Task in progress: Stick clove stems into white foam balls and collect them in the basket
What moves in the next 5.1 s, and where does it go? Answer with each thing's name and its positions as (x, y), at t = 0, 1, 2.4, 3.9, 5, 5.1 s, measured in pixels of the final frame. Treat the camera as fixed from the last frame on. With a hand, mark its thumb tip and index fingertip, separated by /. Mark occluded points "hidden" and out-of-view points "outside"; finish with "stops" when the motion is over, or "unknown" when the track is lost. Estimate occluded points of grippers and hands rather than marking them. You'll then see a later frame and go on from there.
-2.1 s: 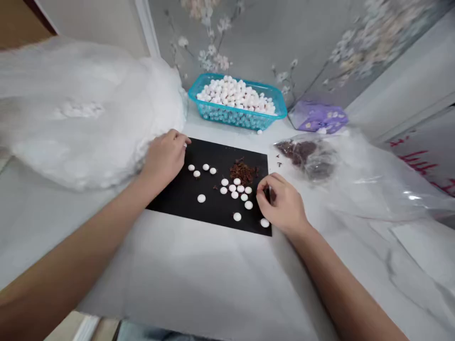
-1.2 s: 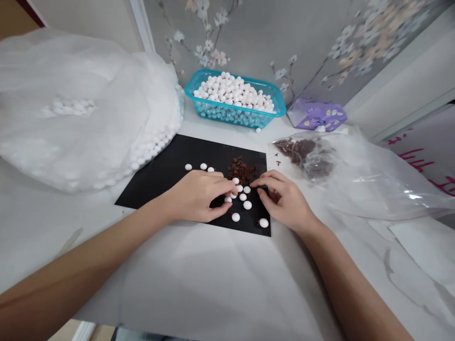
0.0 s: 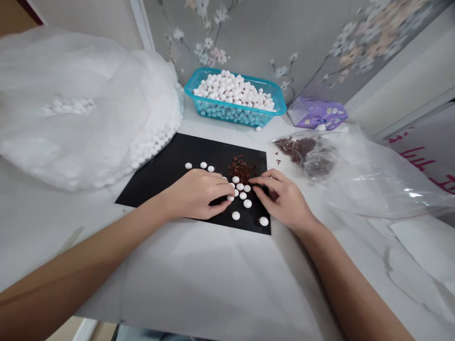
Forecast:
right hand: (258, 189)/(249, 184) (275, 187)/(265, 183) (258, 191)/(256, 194) (243, 199)/(237, 201) (248, 209)/(234, 206) (247, 207)/(234, 204)

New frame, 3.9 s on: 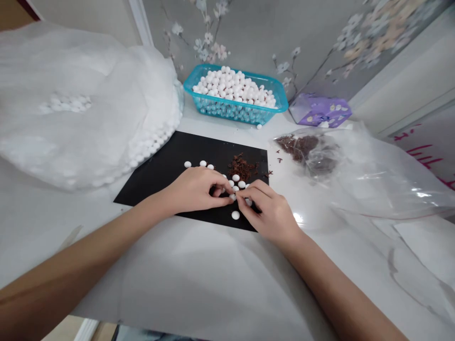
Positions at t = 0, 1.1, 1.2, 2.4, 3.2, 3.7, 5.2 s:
handful of white foam balls: (238, 183) (238, 183) (238, 183) (238, 183) (238, 183) (238, 183) (203, 187)
left hand: (230, 199)/(229, 197) (231, 199)/(224, 198) (230, 198)/(225, 197) (189, 134)/(199, 147) (198, 152)/(207, 160) (208, 163)/(215, 167) (190, 158)/(200, 160)
right hand: (242, 198)/(237, 201) (247, 208)/(233, 205) (246, 207)/(233, 204) (246, 187)/(239, 179) (246, 187)/(239, 184) (222, 225)/(237, 178) (193, 181)/(199, 176)

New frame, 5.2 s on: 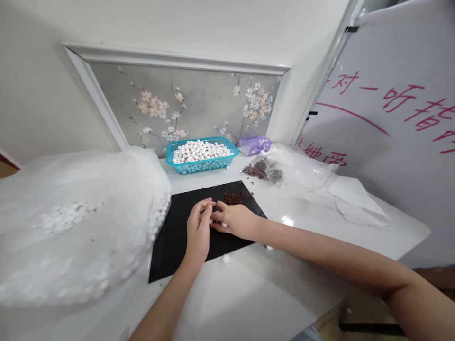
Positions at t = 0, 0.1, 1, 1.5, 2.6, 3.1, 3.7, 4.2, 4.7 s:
white foam ball: (226, 259) (226, 259) hidden hidden hidden hidden hidden hidden (198, 214)
handful of white foam balls: (224, 224) (226, 221) (237, 202) (243, 188) (242, 190) (226, 166) (208, 145) hidden hidden
left hand: (208, 206)/(213, 205) (226, 224)/(227, 222) (263, 256)/(249, 263) (248, 241)/(238, 252) (247, 241)/(238, 252) (244, 244)/(235, 255) (243, 246)/(234, 255) (243, 241)/(234, 253) (195, 203)/(196, 219)
right hand: (212, 224)/(212, 220) (214, 222)/(216, 220) (227, 194)/(232, 203) (242, 168)/(241, 181) (243, 174)/(241, 184) (217, 150)/(217, 159) (204, 124)/(200, 130) (227, 110)/(217, 126) (250, 236)/(251, 213)

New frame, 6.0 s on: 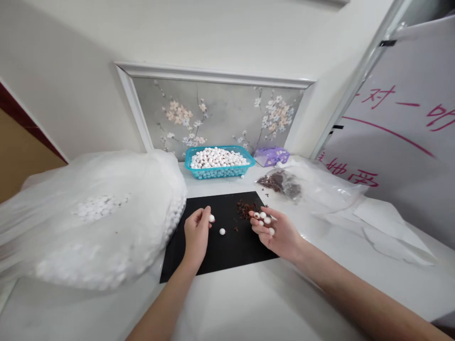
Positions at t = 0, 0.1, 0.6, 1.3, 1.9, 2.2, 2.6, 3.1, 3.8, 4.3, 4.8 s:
white foam ball: (212, 219) (212, 218) (212, 218) (208, 214) (210, 207) (221, 212) (233, 227) stops
handful of white foam balls: (264, 220) (262, 220) (266, 208) (266, 216) (266, 213) (270, 211) (271, 210) (270, 213) (269, 214) (271, 204) hidden
left hand: (210, 207)/(211, 222) (210, 207)/(211, 222) (210, 207)/(212, 222) (209, 203)/(209, 217) (209, 204)/(209, 209) (224, 214)/(219, 210) (233, 230)/(237, 227) (233, 230)/(236, 228) stops
right hand: (260, 209)/(254, 213) (259, 209)/(253, 212) (261, 195)/(263, 204) (255, 211)/(256, 218) (264, 202)/(262, 212) (267, 200)/(265, 208) (269, 197)/(267, 209) (270, 200)/(262, 202) (273, 201)/(261, 201) (265, 194)/(269, 201) unknown

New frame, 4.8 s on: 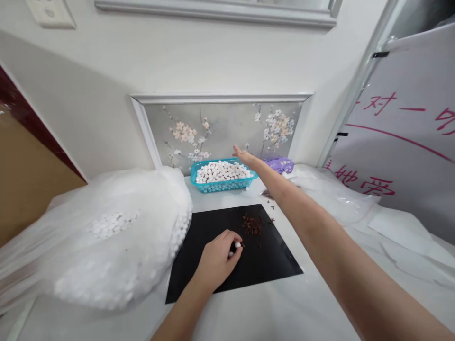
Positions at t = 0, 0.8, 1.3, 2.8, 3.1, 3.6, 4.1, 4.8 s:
white foam ball: (237, 244) (239, 240) (241, 240) (242, 242) (242, 241) (244, 242) (245, 243) (250, 249)
left hand: (236, 247)/(241, 245) (234, 244)/(238, 244) (236, 246)/(242, 244) (240, 246)/(243, 245) (240, 246)/(243, 244) (243, 245)/(244, 245) (242, 248)/(244, 245) (250, 253)/(250, 252)

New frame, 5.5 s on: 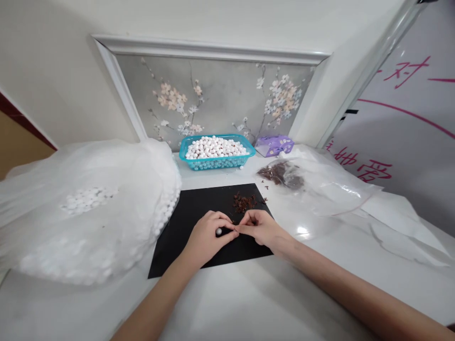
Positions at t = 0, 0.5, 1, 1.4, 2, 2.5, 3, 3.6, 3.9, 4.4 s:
white foam ball: (233, 226) (231, 222) (230, 214) (230, 214) (230, 214) (226, 215) (222, 216) hidden hidden hidden
white foam ball: (218, 231) (218, 231) (218, 231) (227, 225) (228, 224) (234, 225) (226, 213) hidden hidden hidden
left hand: (235, 233)/(236, 233) (231, 224)/(230, 225) (224, 230)/(222, 228) (226, 229)/(227, 227) (228, 226)/(228, 221) (232, 227)/(235, 223) (227, 219)/(225, 219) (210, 149)/(201, 152) (212, 135)/(201, 128) (239, 149)/(238, 151)
right hand: (234, 227)/(244, 228) (253, 214)/(257, 214) (262, 223)/(262, 226) (254, 218)/(253, 222) (252, 212)/(251, 215) (254, 207)/(255, 211) (259, 201)/(261, 205) (257, 201)/(255, 208) stops

